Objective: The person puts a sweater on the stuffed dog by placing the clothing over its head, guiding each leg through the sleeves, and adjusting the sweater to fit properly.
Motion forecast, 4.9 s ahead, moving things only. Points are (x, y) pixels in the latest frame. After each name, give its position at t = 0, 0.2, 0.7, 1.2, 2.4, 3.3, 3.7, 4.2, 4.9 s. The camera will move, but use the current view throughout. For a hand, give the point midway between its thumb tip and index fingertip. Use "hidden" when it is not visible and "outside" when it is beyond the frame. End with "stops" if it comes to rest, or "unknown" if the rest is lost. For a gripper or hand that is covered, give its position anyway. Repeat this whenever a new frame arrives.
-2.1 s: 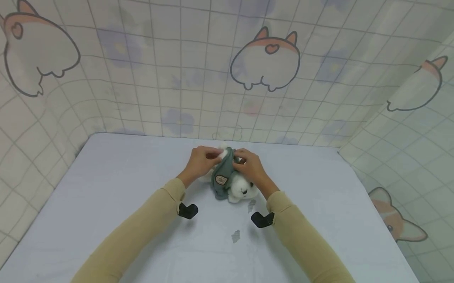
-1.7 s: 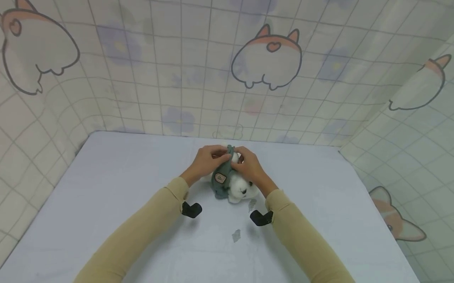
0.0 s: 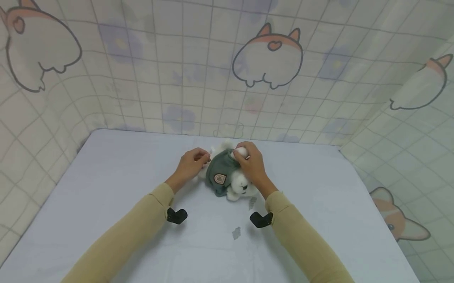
green toy sweater with badge: (221, 171) (224, 167) (231, 156) (240, 158) (230, 167) stops
left hand: (210, 155) (207, 153) (212, 154) (220, 156) (221, 155) (220, 151) (219, 155) (226, 156) (226, 156)
right hand: (235, 149) (239, 146) (252, 149) (254, 164) (245, 165) (246, 159) (247, 161) (249, 166) (249, 157)

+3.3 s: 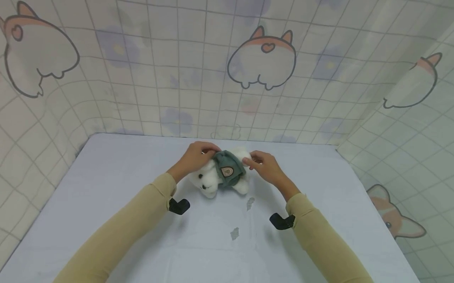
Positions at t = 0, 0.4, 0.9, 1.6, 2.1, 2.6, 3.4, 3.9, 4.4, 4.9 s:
left hand: (217, 152) (216, 156) (223, 157) (223, 157) (226, 160) (230, 159) (230, 158) (224, 153) (211, 155) (211, 162)
right hand: (243, 160) (244, 161) (245, 166) (245, 158) (244, 163) (239, 164) (236, 159) (247, 153) (247, 148) (244, 152)

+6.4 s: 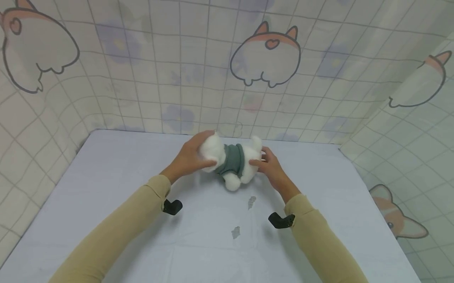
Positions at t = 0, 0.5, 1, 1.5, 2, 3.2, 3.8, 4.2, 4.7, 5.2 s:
white stuffed dog: (231, 160) (235, 157) (231, 154) (229, 153) (227, 151) (227, 155) (226, 152) stops
left hand: (215, 147) (216, 140) (217, 142) (217, 144) (214, 148) (210, 174) (214, 170) (215, 169) (214, 172) (215, 162)
right hand: (250, 153) (252, 169) (238, 178) (224, 179) (233, 165) (238, 175) (232, 173) (231, 170) (230, 173) (231, 164)

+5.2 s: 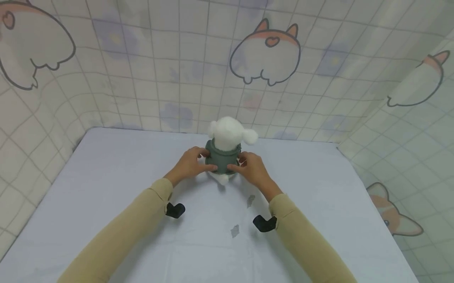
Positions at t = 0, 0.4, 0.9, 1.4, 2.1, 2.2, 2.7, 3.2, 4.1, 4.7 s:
white stuffed dog: (225, 149) (228, 150) (239, 146) (245, 146) (243, 151) (242, 151) (237, 152) (229, 147) (229, 139) (228, 140)
green toy sweater with badge: (223, 159) (225, 159) (234, 153) (241, 152) (239, 156) (238, 157) (235, 156) (229, 151) stops
left hand: (214, 160) (216, 158) (224, 159) (223, 152) (215, 146) (216, 146) (223, 149) stops
right hand: (231, 162) (227, 162) (236, 152) (247, 152) (248, 158) (247, 158) (244, 161) (240, 152) stops

